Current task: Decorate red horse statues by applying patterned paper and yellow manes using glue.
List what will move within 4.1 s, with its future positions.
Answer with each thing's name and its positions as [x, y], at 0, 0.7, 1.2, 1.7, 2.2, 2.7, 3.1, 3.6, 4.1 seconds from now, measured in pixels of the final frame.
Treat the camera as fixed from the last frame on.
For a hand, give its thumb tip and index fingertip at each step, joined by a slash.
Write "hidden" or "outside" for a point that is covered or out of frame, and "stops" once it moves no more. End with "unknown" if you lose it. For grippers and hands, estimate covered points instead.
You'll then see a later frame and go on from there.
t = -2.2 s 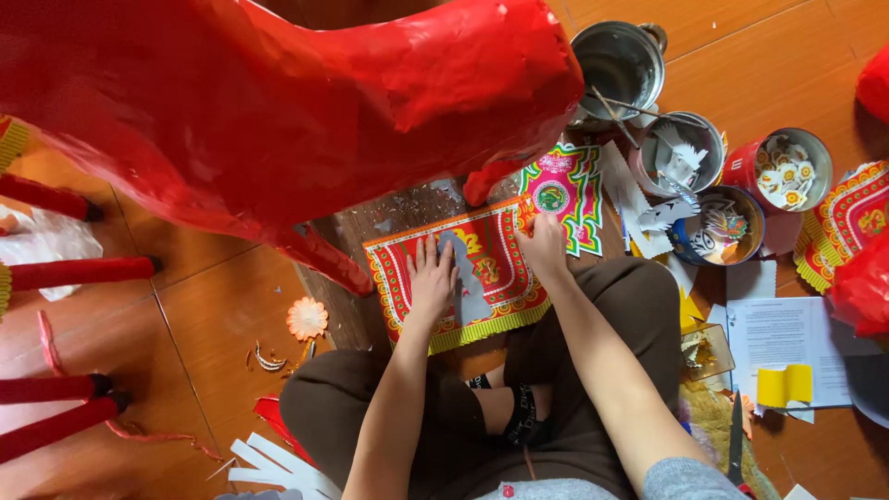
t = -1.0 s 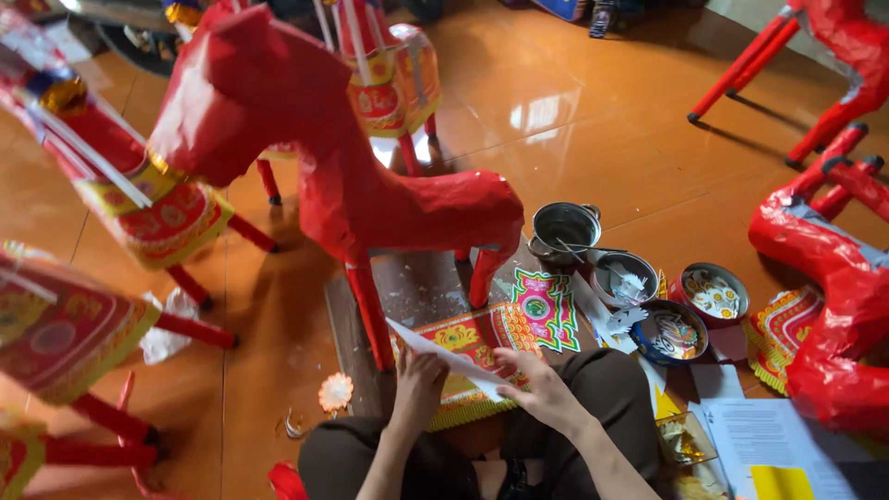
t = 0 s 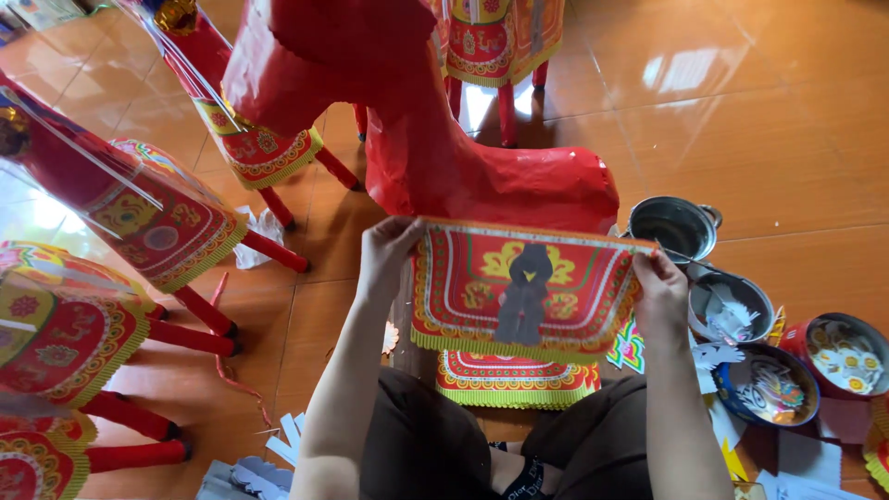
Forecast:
red patterned saddle paper with grey stirrup: [525, 289] [508, 252] [507, 249] [511, 248] [514, 249] [514, 248] [511, 251] [516, 247] [506, 250]
left hand: [427, 222]/[424, 228] [416, 219]/[410, 222] [418, 214]/[406, 220] [520, 189]/[532, 183] [554, 176]/[533, 156] [550, 176]/[531, 158] [550, 176]/[531, 159] [550, 175]/[532, 157] [556, 179]/[540, 154]
right hand: [630, 252]/[631, 256] [602, 220]/[606, 228] [597, 214]/[604, 222] [596, 216]/[601, 224] [597, 211]/[602, 219] [602, 200]/[623, 183] [599, 201]/[617, 183] [619, 217]/[619, 197] [568, 230]/[561, 208]

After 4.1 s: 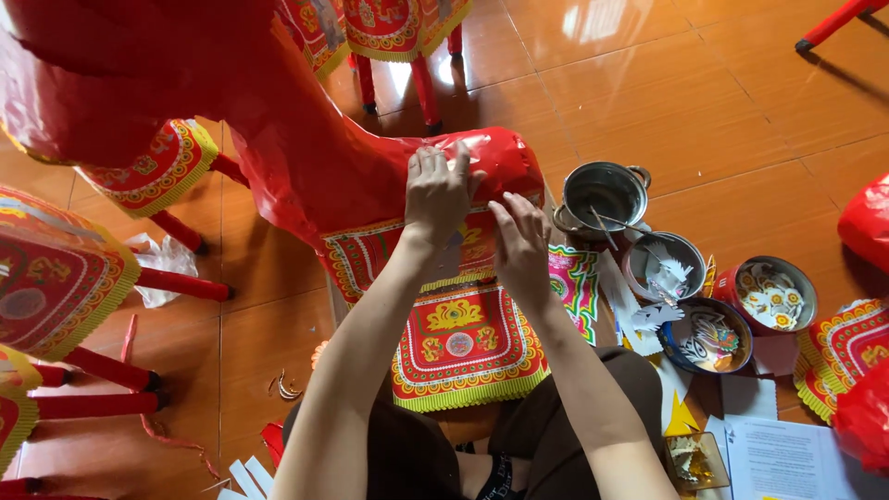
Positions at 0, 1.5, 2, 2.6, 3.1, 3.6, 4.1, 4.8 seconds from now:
left hand: [479, 170]/[458, 144] [342, 233]/[239, 179] [337, 236]/[239, 182] [289, 302]/[254, 284] [189, 493]/outside outside outside [219, 492]/[211, 492]
right hand: [500, 225]/[489, 203] [415, 205]/[403, 163] [402, 256]/[385, 246] [546, 373]/[545, 357] [553, 360]/[561, 377] [537, 354]/[543, 353] [541, 349]/[540, 343] [545, 355]/[540, 345]

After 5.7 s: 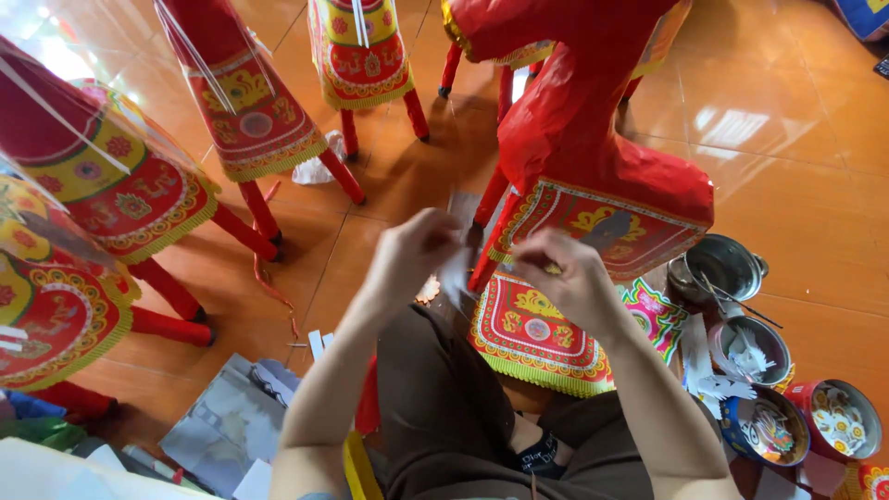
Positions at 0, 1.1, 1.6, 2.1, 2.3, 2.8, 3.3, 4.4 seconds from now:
white slit paper strip: [456, 264] [555, 100] [549, 97] [542, 88] [535, 96] stops
left hand: [455, 249]/[458, 224] [582, 16]/outside outside outside [563, 11]/outside unknown
right hand: [507, 269]/[506, 255] [586, 4]/[601, 9] outside outside [661, 0]/outside [693, 366]/[687, 366] [753, 454]/[758, 461] [770, 431]/[763, 430]

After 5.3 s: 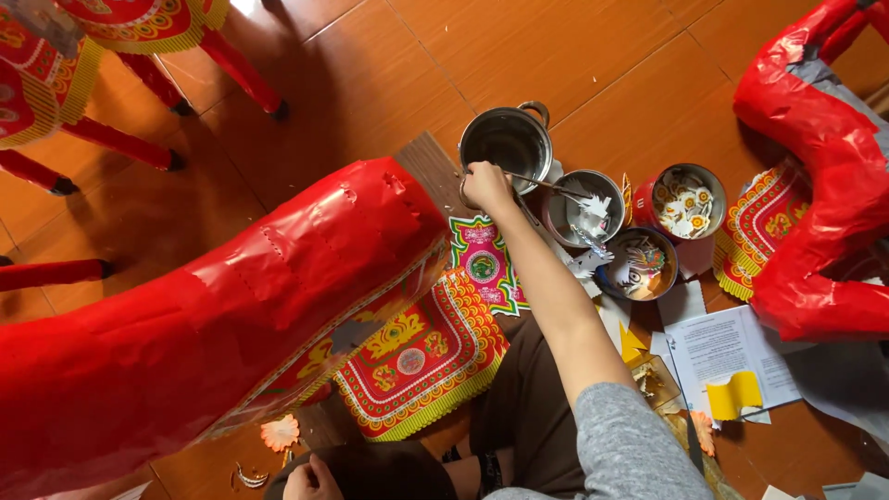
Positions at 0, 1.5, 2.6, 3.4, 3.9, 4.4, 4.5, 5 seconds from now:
colourful paper horse-eye cutout: [465, 183] [362, 371] outside outside hidden hidden hidden hidden
left hand: [313, 452]/[318, 470] outside unknown
right hand: [471, 176]/[467, 180] outside/[320, 468] outside unknown

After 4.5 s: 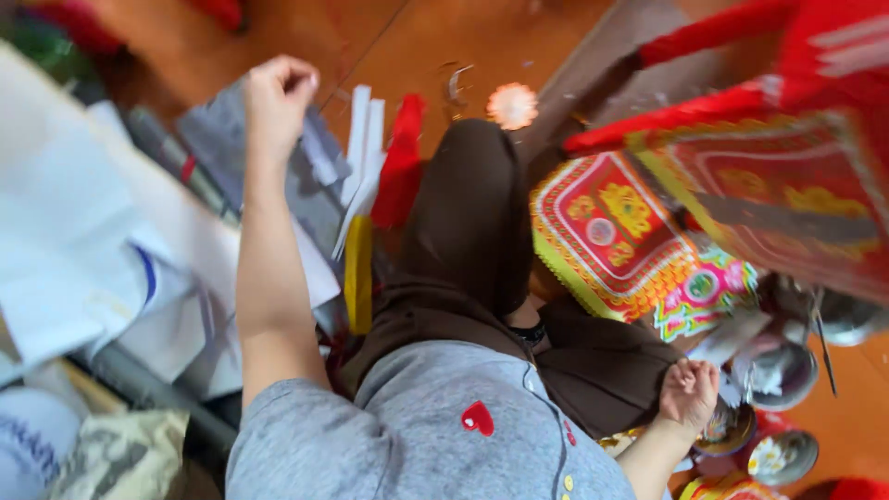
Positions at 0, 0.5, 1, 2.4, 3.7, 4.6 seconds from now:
yellow paper mane strip with white back: [358, 274] [353, 270] [463, 244] [578, 228] [587, 214] [578, 208]
thin glue stick: hidden hidden hidden [818, 322] [818, 287] [627, 276]
left hand: [313, 83]/[320, 81] [357, 250]/[337, 242] [453, 254]/[463, 246] [555, 249]/[570, 224] [573, 234]/[569, 231] [559, 243]/[562, 222]
right hand: [702, 363]/[705, 371] [689, 344]/[692, 347] [614, 310]/[612, 283] [816, 335]/[840, 318] [772, 303]/[774, 290] [614, 312]/[611, 307]

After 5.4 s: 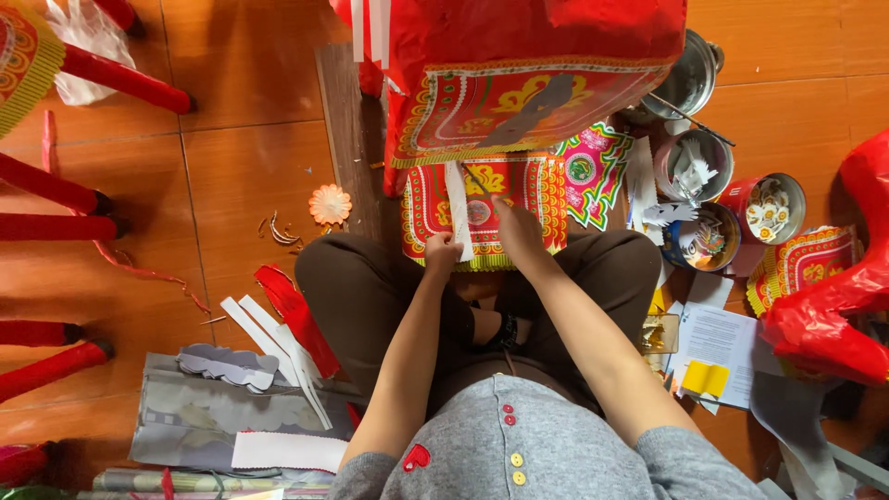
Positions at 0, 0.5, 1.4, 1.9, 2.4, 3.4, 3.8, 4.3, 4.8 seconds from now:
thin glue stick: [481, 186] [484, 221] [496, 281] [485, 236] [479, 213] [486, 234] [485, 262] [497, 280] [678, 136]
left hand: [467, 247]/[464, 236] [461, 246]/[460, 236] [468, 241]/[460, 228] [477, 239]/[466, 229] [458, 248]/[465, 241] [463, 229]/[464, 225] [445, 208]/[470, 215] [473, 248]/[468, 225] [465, 243]/[465, 232]
right hand: [505, 220]/[492, 202] [510, 247]/[499, 237] [518, 308]/[506, 289] [509, 263]/[503, 248] [500, 239]/[493, 231] [506, 259]/[501, 247] [513, 295]/[507, 276] [520, 306]/[514, 293] [679, 156]/[679, 150]

